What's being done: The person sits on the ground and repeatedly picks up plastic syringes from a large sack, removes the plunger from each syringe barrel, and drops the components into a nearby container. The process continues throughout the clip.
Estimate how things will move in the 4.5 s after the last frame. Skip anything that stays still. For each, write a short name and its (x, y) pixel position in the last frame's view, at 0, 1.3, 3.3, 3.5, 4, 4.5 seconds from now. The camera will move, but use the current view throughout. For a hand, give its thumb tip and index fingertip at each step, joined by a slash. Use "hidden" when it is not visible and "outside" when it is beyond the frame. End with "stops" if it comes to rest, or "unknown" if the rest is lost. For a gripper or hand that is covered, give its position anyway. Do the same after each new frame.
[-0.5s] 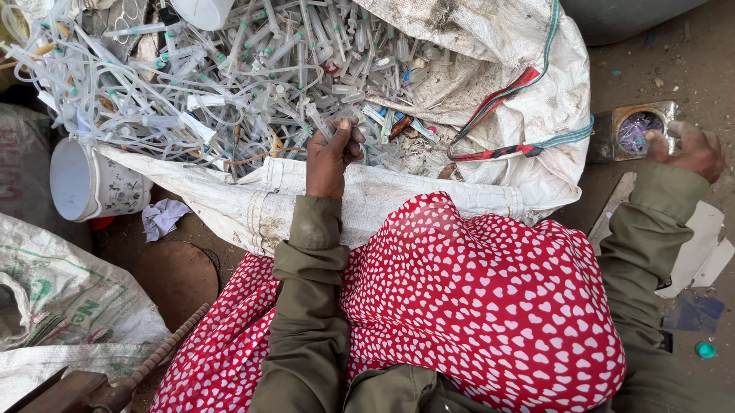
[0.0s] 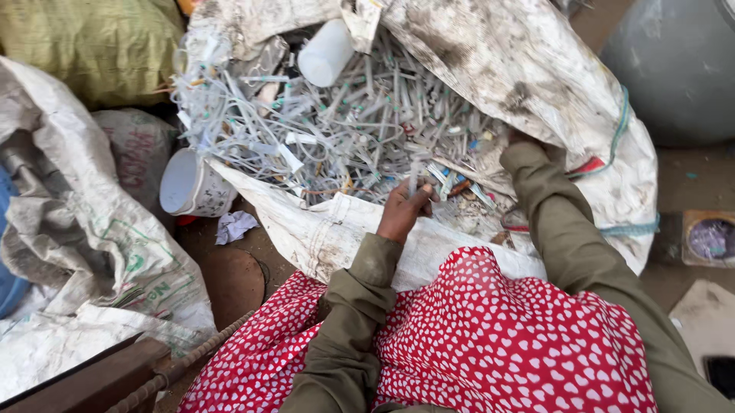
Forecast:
clear plastic syringe: (413, 184) (435, 188) hidden hidden hidden hidden
clear plastic syringe: hidden hidden (461, 206) (467, 193) (412, 171) (370, 152)
left hand: (427, 187)/(433, 185) (419, 181)/(439, 151) (440, 188)/(457, 189) (455, 194)/(473, 194) (412, 174)/(426, 173) (371, 161)/(383, 158)
right hand: (496, 134)/(502, 129) (457, 211)/(443, 206) (720, 70)/outside (496, 197)/(489, 177) (685, 213)/(695, 210) (503, 157)/(504, 159)

